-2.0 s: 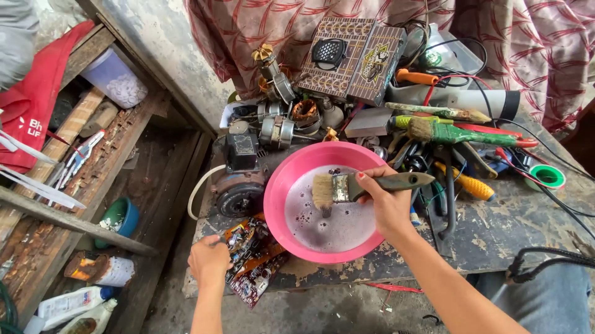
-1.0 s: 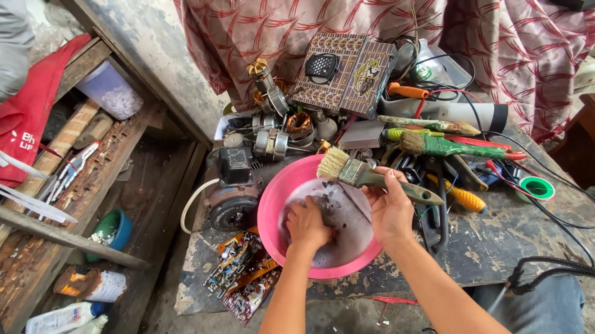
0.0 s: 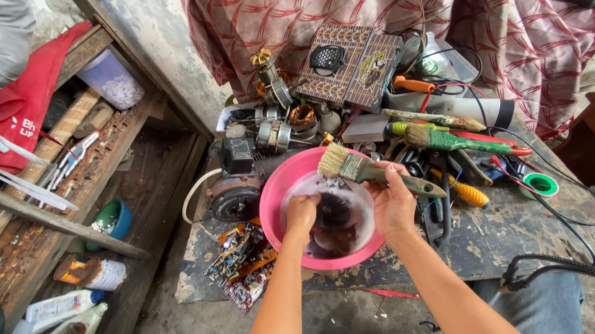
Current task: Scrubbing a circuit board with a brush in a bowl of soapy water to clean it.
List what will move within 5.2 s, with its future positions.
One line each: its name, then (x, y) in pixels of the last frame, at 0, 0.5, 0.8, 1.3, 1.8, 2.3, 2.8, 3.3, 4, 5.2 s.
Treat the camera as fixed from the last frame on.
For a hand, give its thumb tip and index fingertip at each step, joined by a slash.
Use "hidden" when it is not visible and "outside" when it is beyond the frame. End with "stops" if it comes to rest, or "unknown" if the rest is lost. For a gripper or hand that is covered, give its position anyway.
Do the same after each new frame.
paintbrush with dark green handle: (377, 173) (376, 174) (376, 173) (376, 174) (375, 175) (361, 178) (323, 196) (344, 183) (345, 191) (347, 191)
round black disc with center hole: (330, 211) (325, 219) (323, 209) hidden hidden hidden hidden (304, 202) (311, 205) (310, 204)
left hand: (318, 197)/(319, 202) (327, 211)/(316, 208) (313, 208)/(300, 201) (303, 202)/(294, 181) (332, 238)/(326, 195) (326, 216)/(314, 181) (323, 201)/(316, 207) (300, 196)/(296, 200) (292, 204)/(297, 197) (297, 203)/(295, 198)
right hand: (392, 165)/(381, 165) (391, 165)/(380, 164) (390, 166)/(380, 165) (391, 166)/(379, 165) (389, 166)/(378, 165) (353, 176)/(352, 172) (321, 205)/(314, 198) (344, 168)/(334, 160) (337, 195)/(336, 184) (340, 195)/(338, 184)

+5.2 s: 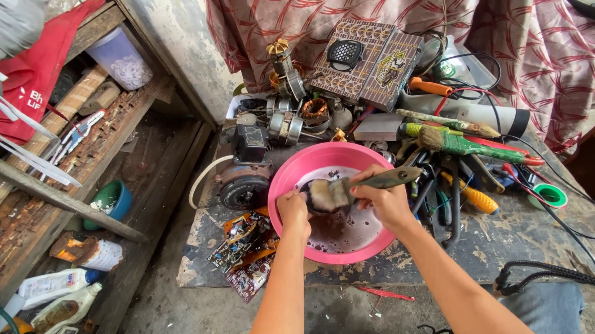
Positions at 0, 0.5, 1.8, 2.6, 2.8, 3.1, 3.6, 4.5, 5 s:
paintbrush with dark green handle: (359, 186) (361, 182) (362, 183) (356, 193) (368, 178) (367, 180) (365, 180) (361, 190) (367, 182)
left hand: (303, 196)/(302, 191) (304, 193)/(304, 191) (306, 168)/(320, 189) (299, 174)/(318, 188) (301, 180)/(329, 196) (304, 181)/(332, 195) (304, 180)/(333, 193) (285, 184)/(306, 183) (295, 180)/(312, 178)

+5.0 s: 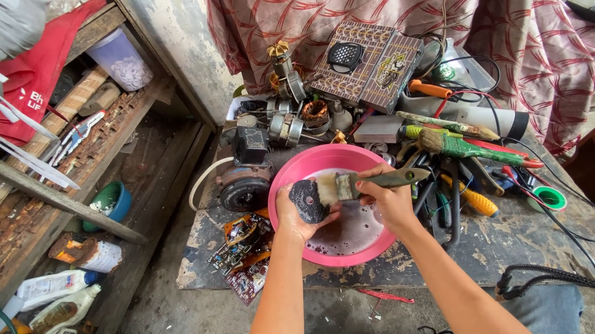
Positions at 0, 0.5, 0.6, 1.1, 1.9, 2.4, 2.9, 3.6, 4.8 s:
paintbrush with dark green handle: (368, 184) (358, 198) (360, 187) (368, 179) (366, 190) (358, 195) (368, 180) (366, 184) (374, 183)
round black disc with center hole: (309, 200) (317, 202) (318, 207) (321, 208) (312, 201) (316, 202) (318, 204) (318, 205) (310, 200)
left hand: (295, 182)/(313, 180) (302, 185)/(319, 197) (304, 181)/(326, 194) (308, 181)/(339, 198) (293, 179)/(317, 181) (307, 180)/(325, 190) (308, 177)/(331, 193) (305, 178)/(331, 195) (298, 180)/(318, 186)
right hand: (358, 185)/(359, 177) (345, 202)/(347, 193) (350, 189)/(352, 181) (356, 181)/(360, 172) (358, 191)/(360, 181) (348, 194)/(350, 182) (357, 179)/(361, 171) (354, 182)/(357, 173) (360, 182)/(363, 175)

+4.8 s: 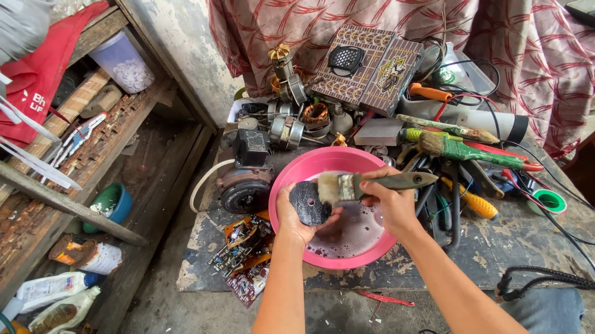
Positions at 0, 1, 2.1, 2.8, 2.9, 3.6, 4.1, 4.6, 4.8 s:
paintbrush with dark green handle: (373, 185) (369, 181) (362, 195) (369, 185) (362, 195) (365, 182) (360, 188) (358, 190) (368, 182)
round black disc with center hole: (310, 202) (323, 210) (311, 202) (314, 205) stops
left hand: (297, 182)/(317, 188) (309, 179)/(341, 201) (290, 182)/(309, 183) (297, 177)/(320, 188) (292, 180)/(314, 186) (302, 178)/(321, 188) (302, 178)/(318, 188) (304, 178)/(319, 188) (304, 179)/(326, 190)
right hand: (359, 184)/(362, 177) (359, 180)/(364, 172) (349, 196)/(353, 185) (355, 185)/(359, 177) (352, 196)/(355, 185) (354, 182)/(357, 174) (349, 187)/(352, 177) (346, 190)/(350, 179) (354, 182)/(358, 173)

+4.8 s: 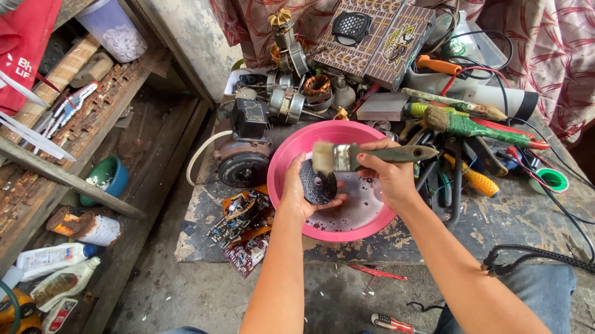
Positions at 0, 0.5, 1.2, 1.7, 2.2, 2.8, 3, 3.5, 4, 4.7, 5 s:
paintbrush with dark green handle: (371, 157) (364, 167) (362, 169) (375, 158) (374, 161) (365, 169) (372, 158) (385, 155) (360, 170) (356, 177) (352, 180)
left hand: (304, 153)/(326, 166) (298, 151)/(317, 163) (297, 153)/(314, 163) (308, 154)/(331, 175) (301, 154)/(320, 165) (291, 157)/(311, 162) (304, 154)/(322, 165) (307, 152)/(310, 165) (304, 179)/(301, 175) (304, 180)/(303, 173) (312, 176)/(304, 170)
right hand: (356, 157)/(361, 148) (349, 170)/(355, 158) (349, 171)/(354, 160) (360, 157)/(364, 150) (360, 161)/(364, 152) (356, 171)/(360, 160) (357, 158)/(362, 150) (377, 149)/(382, 141) (349, 172)/(346, 168) (345, 182)/(340, 172) (341, 183)/(336, 177)

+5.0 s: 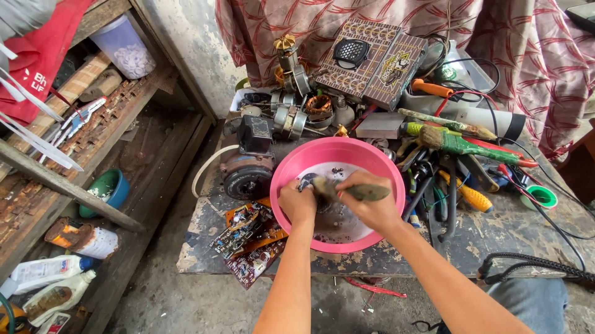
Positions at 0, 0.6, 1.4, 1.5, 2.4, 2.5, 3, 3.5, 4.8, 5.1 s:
paintbrush with dark green handle: (351, 191) (358, 181) (360, 182) (363, 182) (386, 175) (385, 175) (386, 175) (385, 175) (392, 172) (392, 173)
round black disc with center hole: (315, 192) (321, 193) (311, 186) (309, 183) (304, 175) (309, 186) (304, 190) (232, 193) (253, 213) (253, 213)
left hand: (313, 188)/(305, 183) (317, 186)/(314, 183) (305, 181)/(307, 180) (302, 181)/(305, 181) (297, 186)/(299, 177) (298, 197)/(303, 191) (293, 196)/(295, 189) (220, 194)/(212, 192) (363, 225)/(333, 180) (342, 212)/(325, 193)
right hand: (342, 194)/(336, 188) (346, 178)/(343, 173) (350, 183)/(344, 175) (353, 181)/(348, 173) (375, 169)/(375, 166) (373, 170)/(373, 166) (374, 170)/(373, 168) (371, 170)/(371, 167) (385, 165)/(387, 164) (384, 166)/(386, 164)

